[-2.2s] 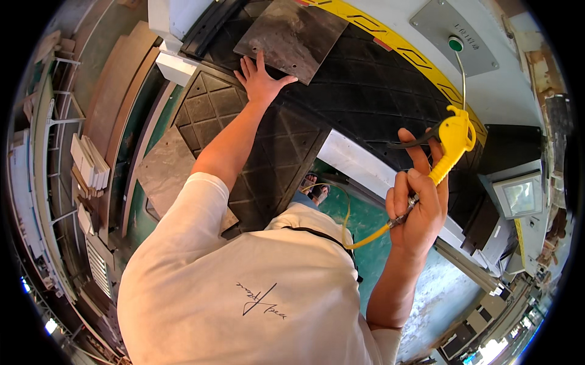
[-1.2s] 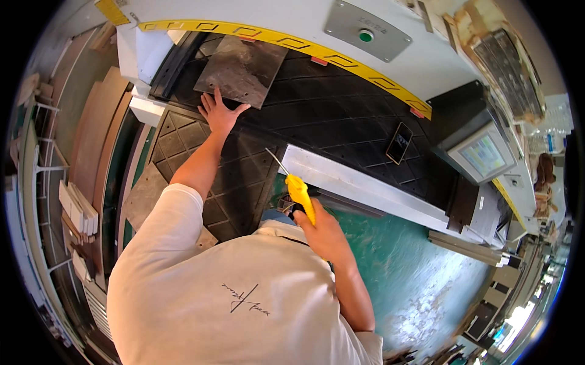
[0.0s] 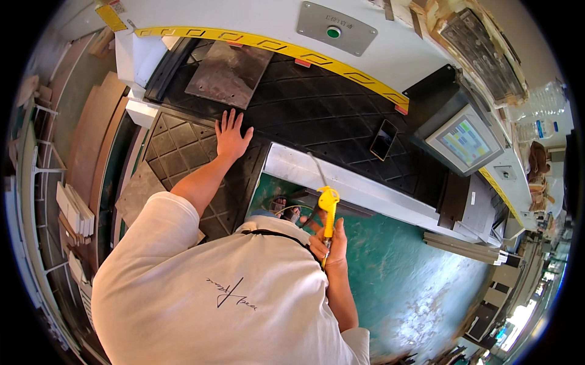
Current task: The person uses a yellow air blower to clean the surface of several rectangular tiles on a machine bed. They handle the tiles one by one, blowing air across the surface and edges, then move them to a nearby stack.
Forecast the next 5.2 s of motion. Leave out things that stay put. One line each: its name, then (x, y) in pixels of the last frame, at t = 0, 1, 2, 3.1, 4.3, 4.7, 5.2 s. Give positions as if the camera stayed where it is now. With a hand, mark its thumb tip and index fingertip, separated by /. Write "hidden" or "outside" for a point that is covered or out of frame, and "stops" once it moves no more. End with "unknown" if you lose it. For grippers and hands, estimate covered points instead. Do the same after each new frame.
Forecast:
yellow air blow gun: (328, 203) (308, 217) (309, 216) (315, 217) (355, 280) (363, 272) (347, 273)
right hand: (343, 216)/(319, 207) (317, 226)/(302, 230) (315, 227)/(302, 229) (320, 228)/(308, 236) (363, 290)/(346, 292) (364, 285)/(344, 287) (352, 284)/(331, 280)

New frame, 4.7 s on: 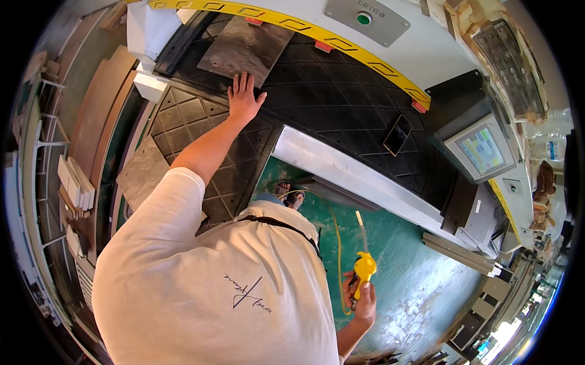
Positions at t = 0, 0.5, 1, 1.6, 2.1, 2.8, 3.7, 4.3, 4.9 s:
yellow air blow gun: (365, 268) (349, 268) (343, 239) (357, 173) (337, 128) (343, 156) (326, 169) (333, 176) (381, 252)
brown marbled rectangular tile: (246, 51) (246, 50) (248, 53) (276, 113) (278, 117) (276, 121) (270, 130) (268, 140) (348, 171)
left hand: (265, 93)/(251, 75) (262, 85)/(246, 70) (262, 94)/(249, 78) (257, 176)/(250, 155) (255, 181)/(249, 161) (220, 166)/(225, 146) (216, 145)/(210, 136) (214, 139)/(207, 138) (283, 159)/(280, 145)
right hand: (365, 282)/(344, 282) (353, 280)/(332, 273) (348, 250)/(327, 247) (357, 181)/(343, 194) (340, 139)/(330, 156) (331, 164)/(335, 162) (314, 176)/(316, 174) (321, 184)/(322, 184) (364, 244)/(378, 232)

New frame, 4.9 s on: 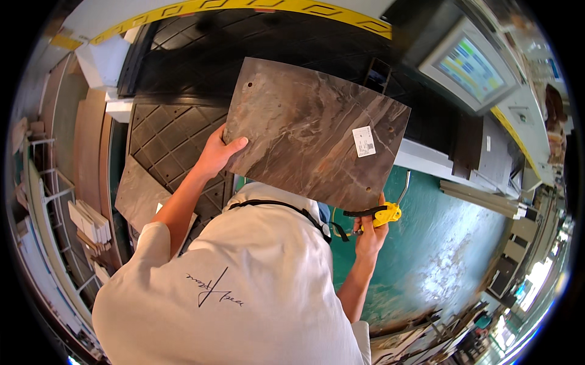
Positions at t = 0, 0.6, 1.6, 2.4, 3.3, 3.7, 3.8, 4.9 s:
yellow air blow gun: (386, 214) (450, 235) (506, 190) (427, 223) (292, 175) (265, 120) (240, 111) (254, 212)
brown marbled rectangular tile: (315, 132) (435, 174) (499, 162) hidden hidden hidden hidden hidden
brown marbled rectangular tile: (146, 198) (146, 198) hidden (146, 204) (183, 150) (207, 142) (207, 142) (219, 138)
left hand: (247, 138)/(246, 124) (399, 180)/(393, 160) (404, 189)/(395, 184) (158, 209)/(148, 213) (178, 140)/(161, 135) (205, 125)/(191, 114) (203, 128)/(189, 117) (173, 171)/(169, 165)
right hand: (365, 209)/(379, 193) (440, 225)/(440, 226) (501, 187)/(498, 186) (418, 225)/(413, 225) (305, 178)/(289, 185) (263, 128)/(267, 123) (241, 122)/(248, 112) (266, 226)/(262, 203)

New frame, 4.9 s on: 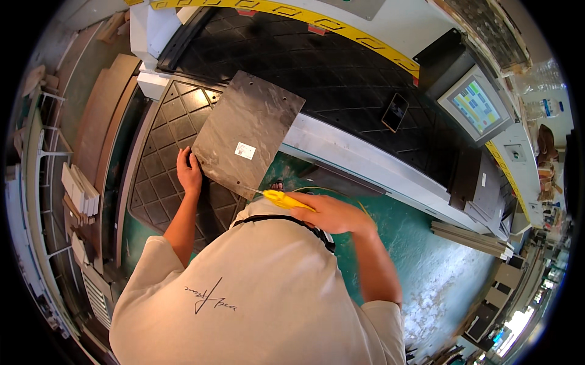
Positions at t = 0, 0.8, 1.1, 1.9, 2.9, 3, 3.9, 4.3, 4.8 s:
yellow air blow gun: (280, 199) (305, 173) (321, 168) (324, 205) (281, 179) (278, 183) (321, 187) (354, 168) (333, 205)
brown marbled rectangular tile: (247, 133) (249, 130) (250, 131) (233, 116) (200, 118) (200, 118) (203, 116) (222, 119) (243, 120)
left hand: (192, 154)/(188, 147) (192, 147)/(190, 145) (209, 144)/(202, 137) (223, 150)/(228, 107) (189, 115)/(188, 90) (188, 115)/(187, 90) (193, 115)/(192, 94) (209, 132)/(214, 100) (268, 138)/(261, 103)
right hand: (292, 211)/(287, 194) (312, 187)/(307, 187) (324, 182)/(318, 183) (344, 206)/(331, 218) (295, 171)/(292, 181) (290, 177)/(287, 186) (337, 196)/(328, 210) (359, 175)/(349, 190) (342, 209)/(334, 219)

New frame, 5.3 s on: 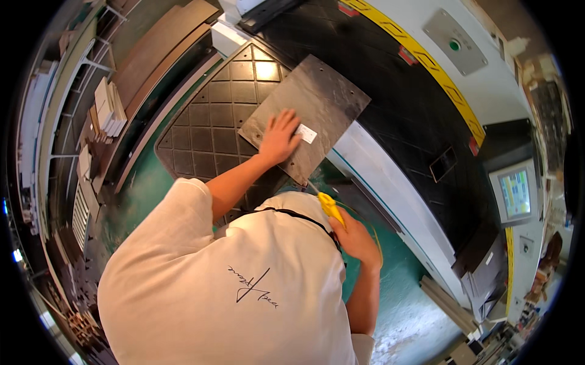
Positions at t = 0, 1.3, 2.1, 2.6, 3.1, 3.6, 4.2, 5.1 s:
yellow air blow gun: (329, 206) (345, 189) (365, 169) (385, 149) (441, 97) (402, 114) (365, 207) (357, 231)
brown marbled rectangular tile: (305, 118) (315, 99) (330, 41) (330, 35) stops
left hand: (301, 136)/(299, 118) (296, 153)/(272, 121) (315, 78)/(291, 50) (316, 63)/(295, 37) (318, 64)/(296, 37) (316, 64)/(294, 37) (323, 73)/(307, 51) (326, 74)/(319, 55)
right hand: (332, 218)/(336, 207) (347, 200)/(345, 196) (361, 191)/(351, 169) (374, 173)/(367, 151) (404, 117)/(422, 95) (375, 142)/(382, 118) (353, 219)/(357, 211) (347, 250)/(347, 241)

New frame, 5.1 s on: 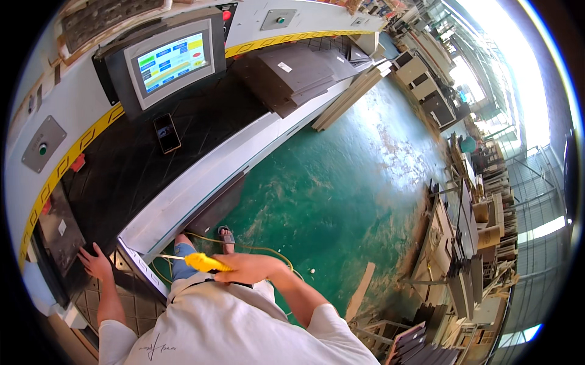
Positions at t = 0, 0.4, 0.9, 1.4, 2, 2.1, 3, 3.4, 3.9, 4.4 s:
yellow air blow gun: (201, 263) (205, 235) (190, 236) (183, 250) (176, 258) (176, 258) (177, 259) (177, 260) (178, 260) (187, 257)
right hand: (217, 278)/(215, 269) (213, 258)/(198, 248) (202, 230)/(190, 255) (190, 247)/(193, 265) (184, 264)/(186, 269) (184, 265)/(186, 270) unknown

